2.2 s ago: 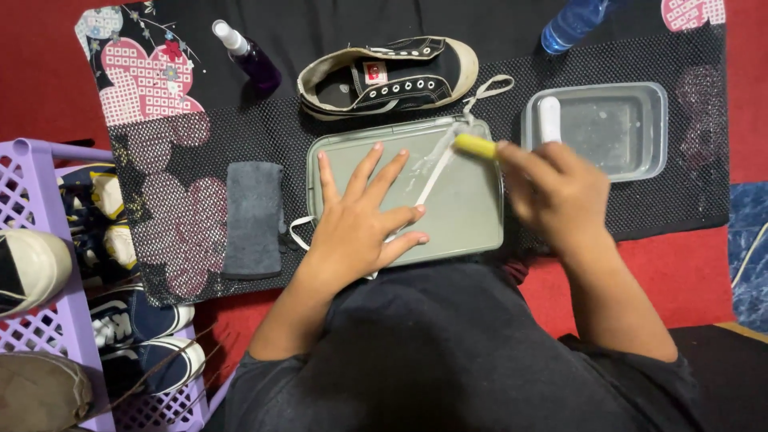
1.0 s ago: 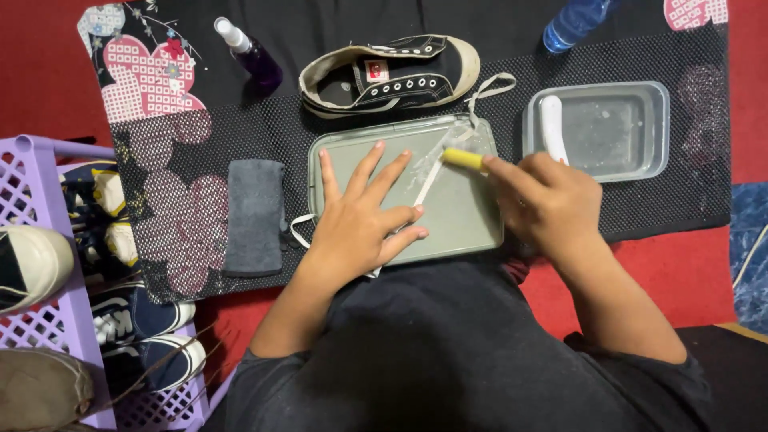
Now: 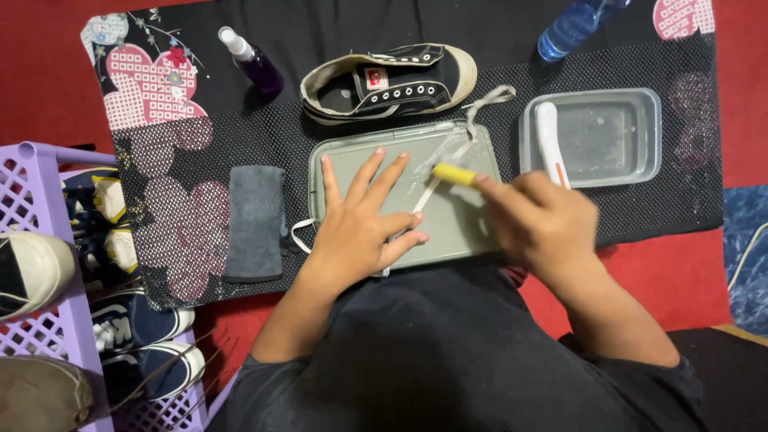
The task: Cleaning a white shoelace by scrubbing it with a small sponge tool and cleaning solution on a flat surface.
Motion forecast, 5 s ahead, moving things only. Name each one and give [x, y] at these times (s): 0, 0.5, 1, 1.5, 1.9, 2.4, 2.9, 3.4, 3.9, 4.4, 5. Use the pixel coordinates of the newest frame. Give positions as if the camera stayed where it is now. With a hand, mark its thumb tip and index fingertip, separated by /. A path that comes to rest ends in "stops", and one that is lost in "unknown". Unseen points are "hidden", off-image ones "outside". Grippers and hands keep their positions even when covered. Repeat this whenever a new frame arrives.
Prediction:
yellow scrub brush: [469, 180] [458, 194] [481, 167] [534, 100] [482, 116] [494, 124] [535, 83] [466, 199] [540, 162] [494, 141] [507, 121]
white shoelace: [427, 194] [425, 199] [431, 184] [435, 183] [435, 182] [437, 182] [444, 183] [450, 176] [449, 187] [451, 183] [446, 178]
right hand: [501, 203]/[481, 186] [480, 207]/[464, 197] [504, 186]/[490, 170] [522, 132]/[541, 97] [507, 120]/[455, 109] [513, 68]/[507, 80] [546, 88]/[558, 56] [482, 207]/[483, 193] [545, 161]/[529, 144] [504, 150]/[495, 136] [530, 127]/[530, 107]

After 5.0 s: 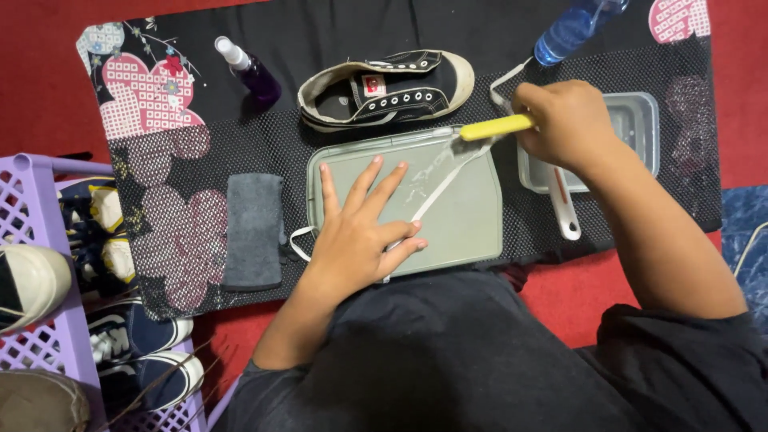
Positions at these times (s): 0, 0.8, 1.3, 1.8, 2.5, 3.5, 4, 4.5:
yellow scrub brush: [503, 126] [498, 133] [486, 145] [490, 173] [493, 162] [468, 198] [451, 212] [492, 174]
white shoelace: [443, 185] [440, 187] [434, 189] [427, 193] [430, 192] [426, 191] [430, 185] [429, 196]
left hand: [426, 239]/[413, 232] [426, 240]/[413, 231] [424, 242]/[406, 240] [425, 249]/[399, 238] [427, 246]/[414, 227] [427, 246]/[409, 231] [424, 252]/[410, 237] [426, 251]/[403, 240]
right hand: [526, 131]/[526, 112] [495, 149]/[494, 145] [498, 97]/[530, 130] [509, 185]/[508, 166] [514, 176]/[511, 162] [493, 214]/[485, 196] [470, 227]/[467, 209] [510, 184]/[508, 173]

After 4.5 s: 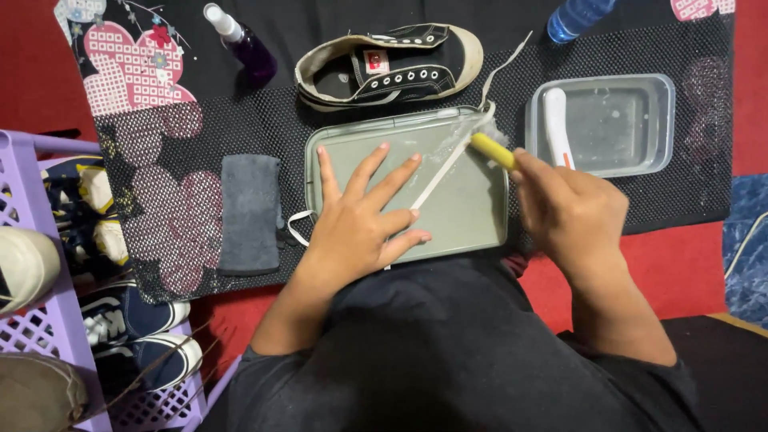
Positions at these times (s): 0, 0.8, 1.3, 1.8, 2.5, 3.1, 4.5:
yellow scrub brush: [503, 156] [463, 180] [467, 176] [497, 141] [490, 158] [471, 179] [485, 157]
right hand: [522, 167]/[520, 156] [479, 190]/[478, 177] [479, 188]/[482, 175] [522, 156]/[513, 143] [517, 174]/[507, 161] [496, 189]/[487, 180] [513, 175]/[504, 163]

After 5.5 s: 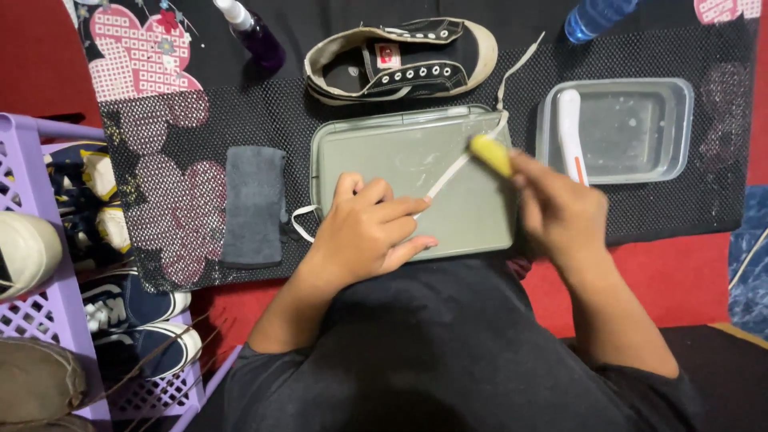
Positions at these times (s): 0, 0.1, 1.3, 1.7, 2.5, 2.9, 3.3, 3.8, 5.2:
yellow scrub brush: [498, 158] [474, 190] [494, 164] [501, 155] [466, 192] [461, 193] [499, 157] [464, 198] [475, 185]
white shoelace: [446, 176] [437, 189] [445, 176] [447, 175] [453, 167] [451, 167] [443, 177] [447, 173] [435, 185]
right hand: [524, 181]/[513, 163] [506, 200]/[491, 184] [528, 187]/[510, 169] [535, 183]/[517, 161] [498, 206]/[480, 193] [497, 205]/[485, 194] [528, 181]/[515, 167] [494, 216]/[478, 201] [505, 201]/[489, 192]

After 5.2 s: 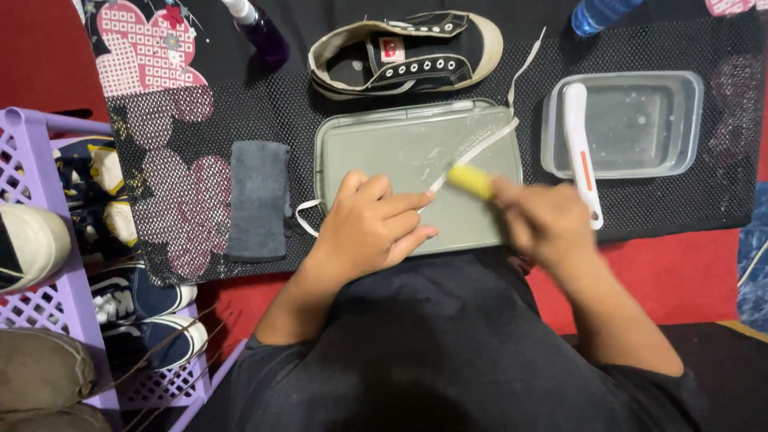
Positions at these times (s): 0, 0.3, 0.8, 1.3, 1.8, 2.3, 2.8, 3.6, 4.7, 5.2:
yellow scrub brush: [480, 184] [473, 192] [498, 152] [480, 180] [528, 136] [459, 199] [522, 137] [474, 182] [472, 179] [509, 147]
white shoelace: [440, 181] [456, 167] [447, 167] [440, 179] [449, 169] [451, 168] [450, 169] [463, 154] [437, 184] [446, 171]
right hand: [510, 200]/[494, 191] [500, 204]/[488, 202] [535, 177]/[513, 160] [506, 196]/[496, 191] [560, 158]/[546, 145] [486, 212]/[468, 200] [550, 163]/[537, 147] [502, 200]/[487, 194] [499, 195]/[485, 193] [539, 170]/[526, 151]

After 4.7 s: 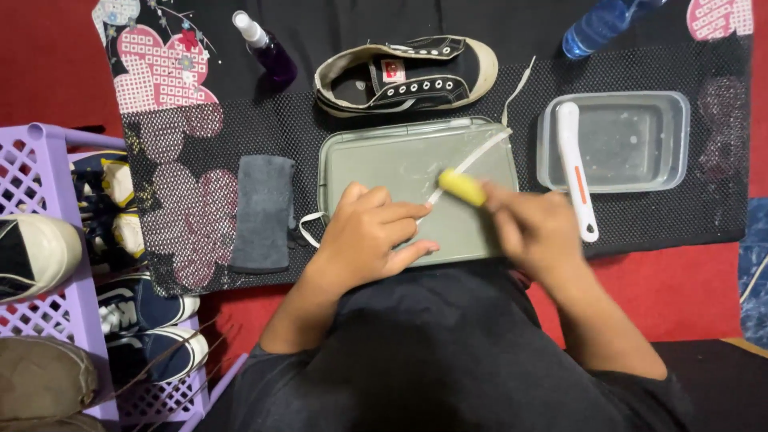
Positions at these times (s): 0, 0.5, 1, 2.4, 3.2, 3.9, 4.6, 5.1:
yellow scrub brush: [470, 191] [506, 160] [463, 198] [477, 175] [502, 153] [512, 152] [509, 151] [473, 200]
white shoelace: [437, 194] [445, 183] [452, 173] [440, 189] [444, 182] [446, 182] [444, 182] [453, 175]
right hand: [497, 206]/[483, 204] [536, 182]/[523, 164] [491, 210]/[480, 210] [502, 194]/[496, 183] [530, 175]/[516, 159] [535, 170]/[528, 148] [536, 171]/[524, 155] [500, 207]/[487, 193]

